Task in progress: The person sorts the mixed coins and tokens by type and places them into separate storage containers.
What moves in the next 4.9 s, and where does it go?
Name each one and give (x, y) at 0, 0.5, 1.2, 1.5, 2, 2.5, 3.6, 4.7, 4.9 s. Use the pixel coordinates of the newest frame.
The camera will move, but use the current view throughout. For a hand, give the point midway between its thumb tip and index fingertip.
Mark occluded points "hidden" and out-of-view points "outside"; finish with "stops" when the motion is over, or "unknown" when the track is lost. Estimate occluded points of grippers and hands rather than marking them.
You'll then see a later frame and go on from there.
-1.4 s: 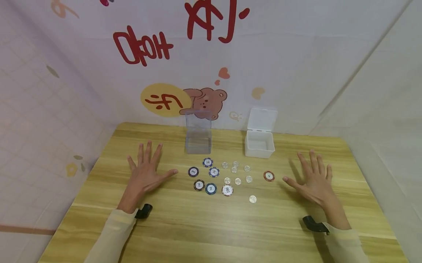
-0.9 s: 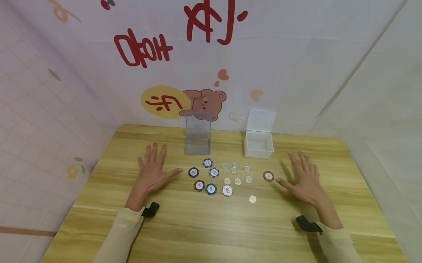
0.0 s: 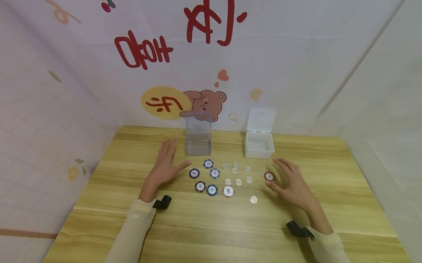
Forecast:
silver coin: (254, 199) (254, 199) (254, 199) (254, 199) (254, 200) (254, 199) (252, 200) (250, 183) (249, 181)
left hand: (183, 150) (185, 145) (189, 141) stops
right hand: (271, 173) (264, 178) (256, 196) (256, 200) (255, 200) (256, 201) (256, 201) (254, 186) (253, 183)

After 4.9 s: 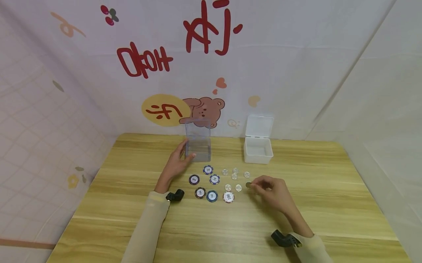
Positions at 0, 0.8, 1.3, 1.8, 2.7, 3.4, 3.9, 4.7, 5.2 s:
silver coin: (249, 185) (245, 175) (240, 170) (237, 165) (233, 160) (227, 156) (223, 153) (217, 147) (212, 144)
right hand: (253, 187) (249, 177) (244, 173) (241, 167) (237, 162) (231, 158) (226, 153) (219, 147) (215, 144)

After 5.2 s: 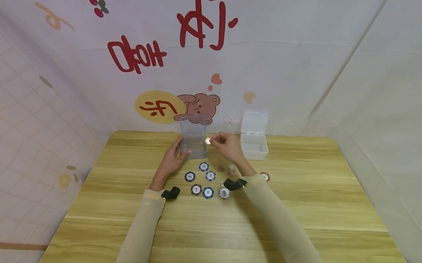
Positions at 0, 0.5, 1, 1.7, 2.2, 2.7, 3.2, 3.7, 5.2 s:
silver coin: (208, 141) (204, 139) (199, 148) hidden hidden hidden hidden hidden hidden
right hand: (211, 141) (206, 139) (204, 140) (207, 141) (212, 144) (215, 152) (218, 160) (220, 169) (221, 166)

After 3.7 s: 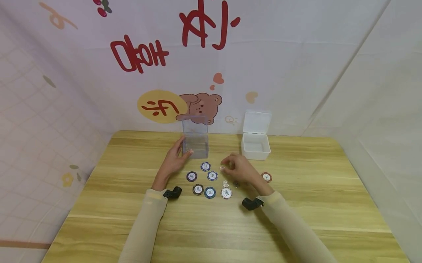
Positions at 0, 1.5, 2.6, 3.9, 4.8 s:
small silver coin: (222, 168) (221, 164) (214, 151) (207, 139) hidden
right hand: (222, 168) (223, 165) (215, 152) (209, 139) (206, 140)

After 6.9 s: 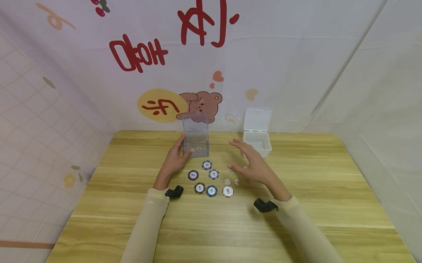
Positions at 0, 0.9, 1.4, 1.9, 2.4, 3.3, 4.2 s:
silver coin: (248, 179) (248, 179) (248, 179) (248, 178) (249, 179) (244, 176) (237, 166)
right hand: (230, 155) (244, 168) (247, 175) (249, 179) (249, 180) (247, 178) (240, 168)

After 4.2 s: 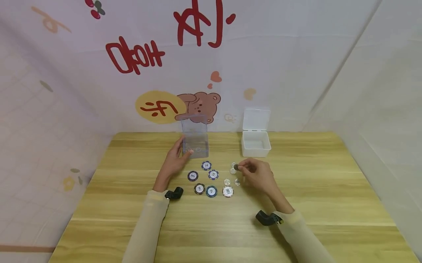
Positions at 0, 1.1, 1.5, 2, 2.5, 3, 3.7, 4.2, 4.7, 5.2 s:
silver coin: (236, 167) (223, 153) (219, 149) (215, 144) (211, 140) (206, 137) (194, 148) hidden hidden hidden
right hand: (240, 168) (226, 153) (222, 149) (217, 144) (212, 140) (207, 138) (207, 137) (213, 139) (221, 144) (229, 152)

